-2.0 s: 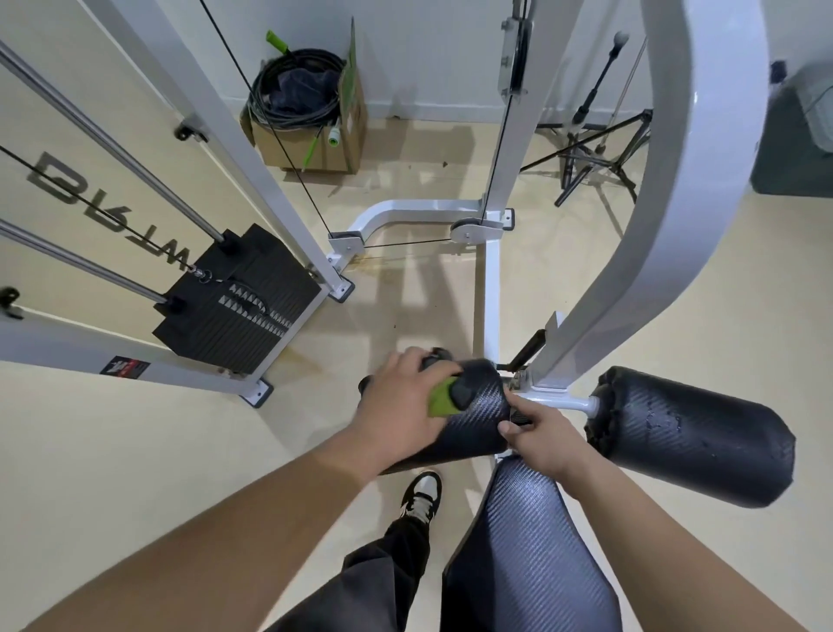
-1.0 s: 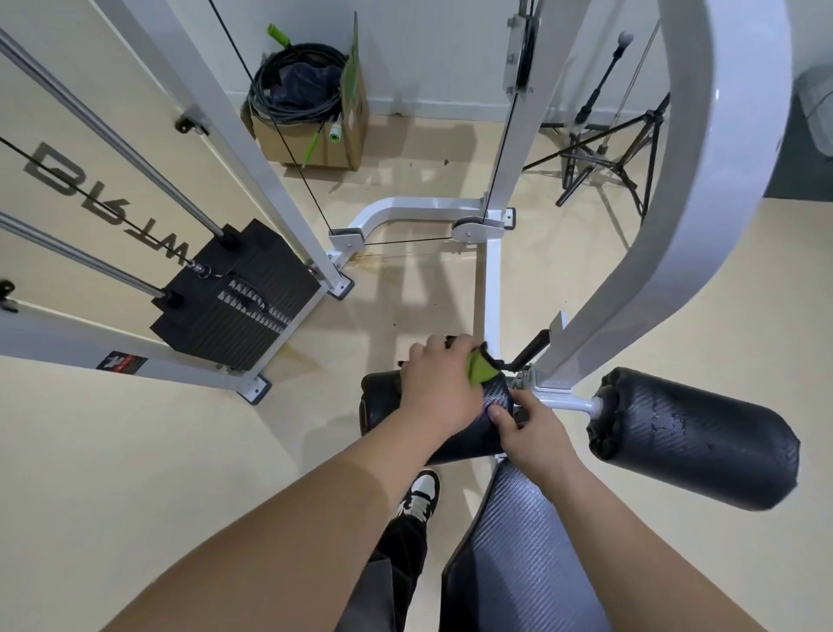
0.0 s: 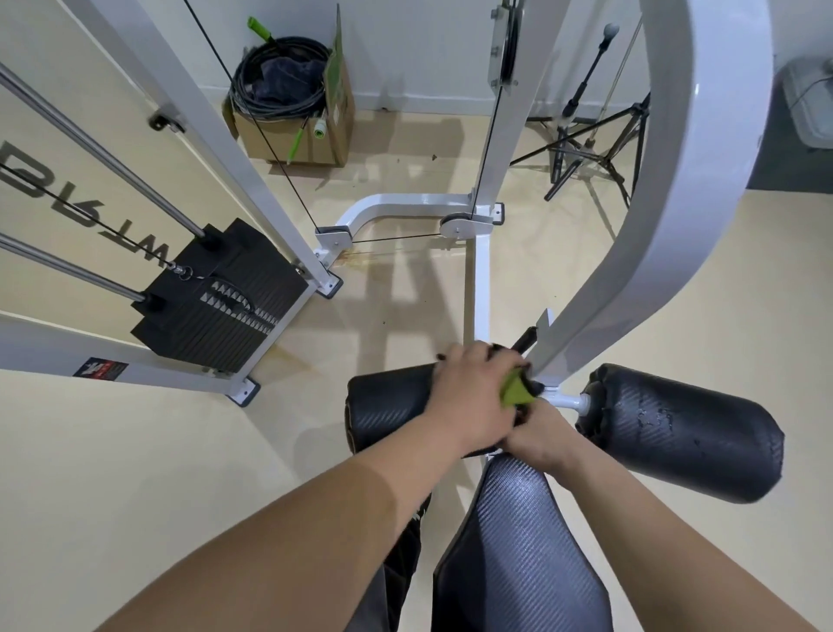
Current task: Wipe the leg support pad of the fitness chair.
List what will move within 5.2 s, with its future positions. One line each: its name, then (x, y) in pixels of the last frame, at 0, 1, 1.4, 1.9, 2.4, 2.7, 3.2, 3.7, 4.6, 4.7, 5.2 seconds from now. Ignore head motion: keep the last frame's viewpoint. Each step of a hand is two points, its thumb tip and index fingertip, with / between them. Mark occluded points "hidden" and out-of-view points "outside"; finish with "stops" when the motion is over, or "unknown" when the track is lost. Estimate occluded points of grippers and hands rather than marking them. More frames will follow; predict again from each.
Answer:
gray and green cleaning cloth: (517, 386) (462, 403) (511, 402) (397, 378) (472, 371) (471, 393) (481, 360) (361, 399) (641, 602) (647, 585) (715, 455)
left hand: (503, 406)/(517, 362) (449, 426)/(464, 374) (493, 424)/(502, 374) (391, 397)/(390, 359) (467, 397)/(466, 350) (462, 418)/(473, 368) (467, 380)/(477, 339) (360, 421)/(356, 376) (670, 623)/(619, 556) (670, 606)/(617, 543) (730, 464)/(698, 422)
right hand: (493, 439)/(487, 423) (491, 455)/(490, 445) (499, 452)/(489, 446) (471, 396)/(486, 407) (478, 413)/(486, 404) (478, 441)/(486, 422) (475, 432)/(486, 416) (487, 454)/(495, 417) (773, 584)/(727, 576) (797, 573)/(751, 559) (806, 441)/(779, 415)

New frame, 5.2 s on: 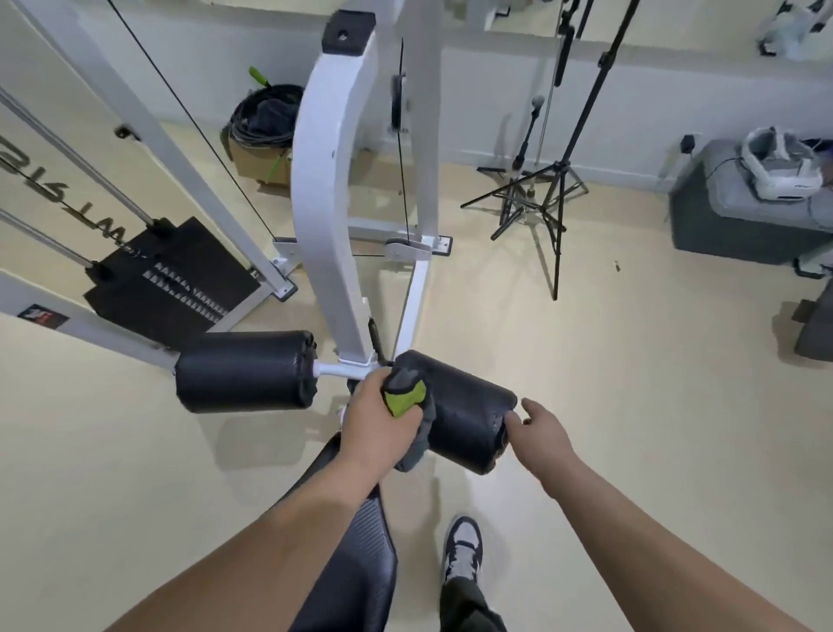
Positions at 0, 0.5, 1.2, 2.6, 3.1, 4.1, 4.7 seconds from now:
gray and green cleaning cloth: (409, 401) (433, 374) (516, 439) (443, 434) (491, 426) (462, 387) (429, 391)
left hand: (415, 408)/(405, 377) (436, 390)/(419, 352) (499, 454)/(510, 403) (435, 454)/(440, 413) (480, 440)/(490, 390) (465, 392)/(462, 346) (429, 390)/(411, 363)
right hand: (512, 412)/(518, 399) (508, 416)/(491, 417) (524, 467)/(520, 467) (501, 412)/(506, 394) (505, 435)/(503, 409) (504, 435)/(509, 404) (506, 446)/(509, 434)

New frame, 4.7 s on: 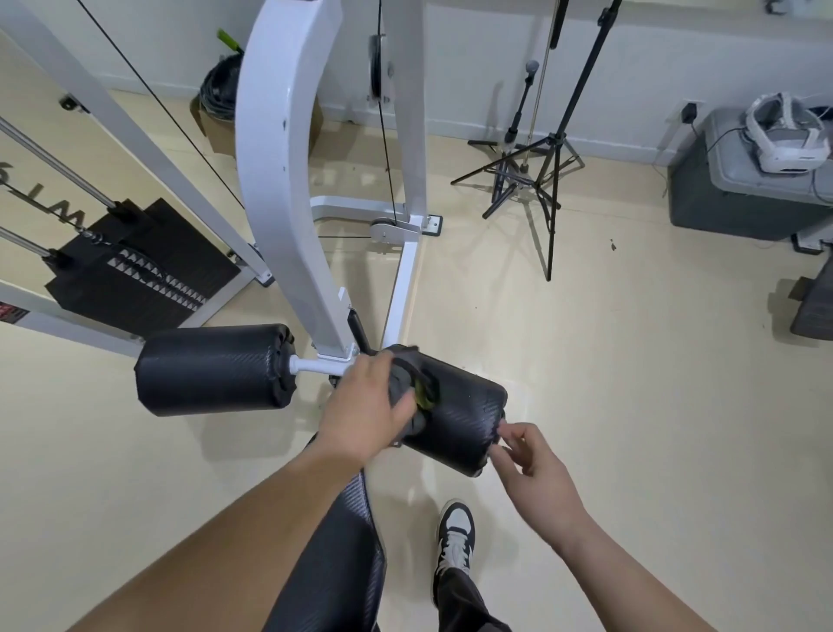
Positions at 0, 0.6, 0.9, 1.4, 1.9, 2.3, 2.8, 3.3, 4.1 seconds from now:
gray and green cleaning cloth: (411, 391) (402, 381) (474, 427) (507, 412) (409, 429) (394, 365) (423, 385) (430, 378) (403, 377)
left hand: (411, 390)/(392, 360) (394, 380)/(384, 346) (477, 442)/(462, 399) (506, 430)/(490, 386) (414, 442)/(395, 407) (404, 380)/(386, 351) (416, 386)/(403, 353) (426, 381)/(412, 358) (392, 370)/(376, 344)
right hand: (494, 450)/(498, 438) (492, 424)/(497, 399) (485, 443)/(493, 409) (513, 476)/(493, 446) (500, 422)/(499, 396) (495, 419)/(499, 379) (500, 414)/(506, 381) (487, 448)/(495, 403) (490, 427)/(500, 385)

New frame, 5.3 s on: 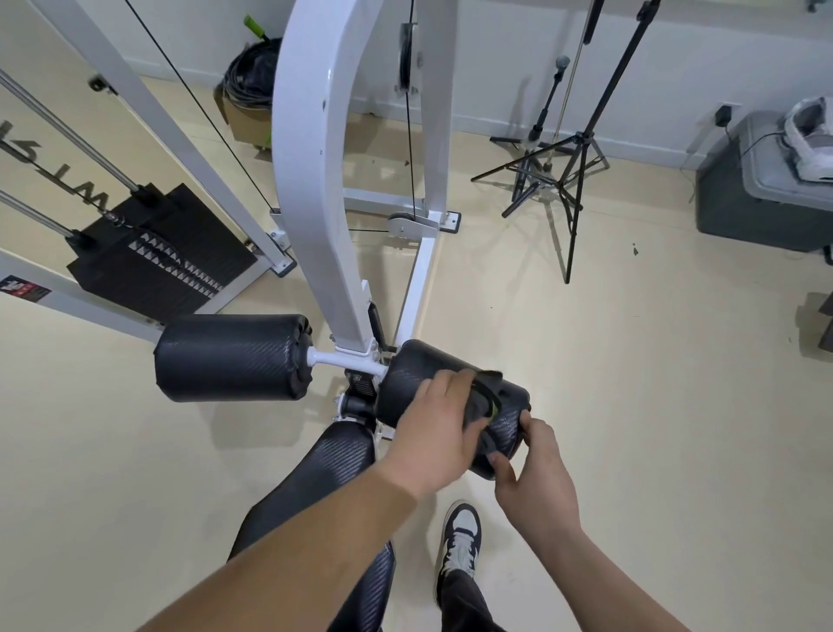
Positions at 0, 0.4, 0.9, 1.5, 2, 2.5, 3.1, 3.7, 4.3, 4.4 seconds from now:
gray and green cleaning cloth: (483, 407) (478, 395) (457, 421) (458, 405) (504, 418) (407, 450) (469, 424) (474, 417) (401, 440) (394, 388)
left hand: (480, 416)/(472, 373) (469, 403)/(465, 367) (448, 422)/(448, 380) (450, 406)/(445, 365) (491, 414)/(486, 372) (399, 451)/(392, 412) (464, 433)/(462, 385) (461, 417)/(462, 371) (397, 441)/(378, 410) (390, 389)/(367, 358)
right hand: (496, 456)/(519, 420) (495, 456)/(515, 428) (506, 426)/(528, 388) (497, 464)/(517, 413) (492, 470)/(515, 431) (477, 438)/(496, 377) (479, 442)/(492, 379) (481, 442)/(492, 377) (488, 422)/(509, 381) (493, 408)/(521, 389)

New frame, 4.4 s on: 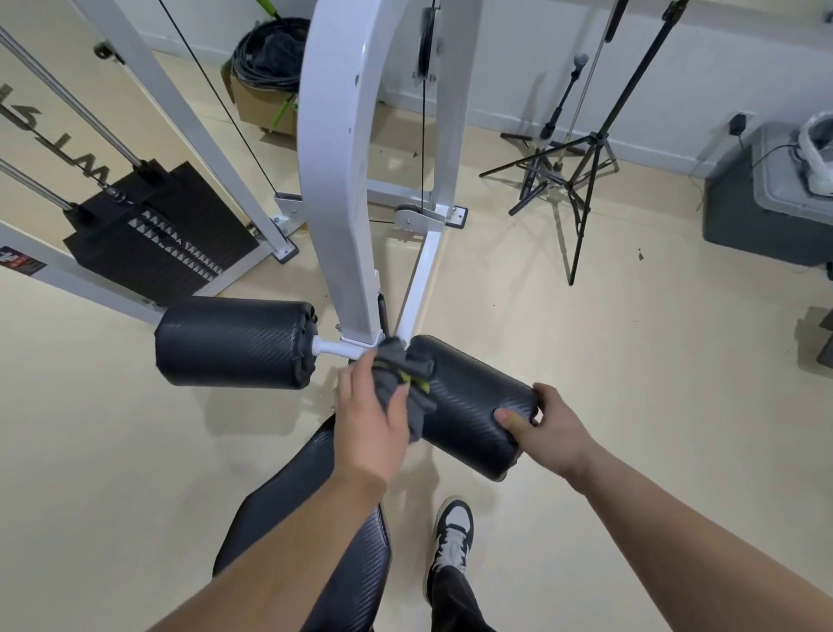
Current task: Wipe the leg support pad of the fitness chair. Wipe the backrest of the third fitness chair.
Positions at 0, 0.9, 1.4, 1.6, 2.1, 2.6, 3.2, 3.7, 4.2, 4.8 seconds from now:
gray and green cleaning cloth: (404, 383) (443, 506) (351, 558) outside outside outside hidden hidden hidden hidden
black cylindrical leg pad: (463, 405) (464, 421) (459, 434) (459, 434) hidden hidden hidden hidden hidden hidden
left hand: (399, 384)/(377, 351) (438, 493)/(411, 440) (346, 545)/(317, 488) outside/(137, 616) outside unknown
right hand: (502, 408)/(530, 391) (515, 438)/(520, 447) (473, 497)/(475, 514) (237, 577)/(245, 595) outside unknown

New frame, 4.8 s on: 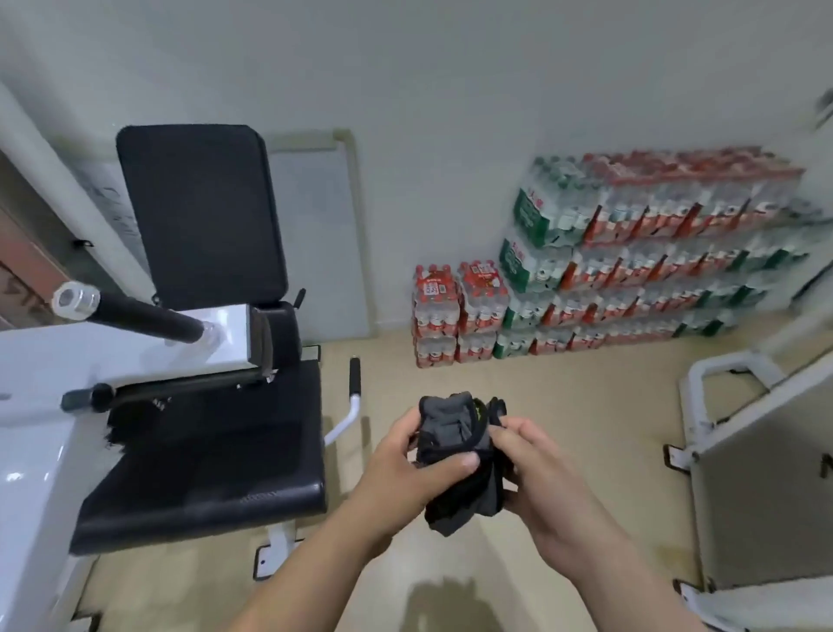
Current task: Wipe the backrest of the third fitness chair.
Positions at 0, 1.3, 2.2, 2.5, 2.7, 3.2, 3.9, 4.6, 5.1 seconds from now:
gray and green cleaning cloth: (461, 453) (203, 118) (208, 138) (137, 151) (214, 119) (205, 111) (239, 109) (230, 201) (231, 151)
left hand: (475, 458)/(462, 416) (221, 123)/(183, 112) (221, 138)/(198, 139) (150, 155)/(128, 158) (225, 133)/(202, 112) (204, 114)/(189, 109) (235, 113)/(225, 107) (230, 200)/(221, 201) (240, 163)/(220, 156)
right hand: (485, 435)/(478, 439) (231, 115)/(238, 131) (224, 115)/(240, 126) (223, 115)/(235, 127) (231, 118)/(248, 128) (239, 122)/(239, 129) (268, 132)/(259, 138) (262, 130)/(260, 126) (238, 125)/(231, 119)

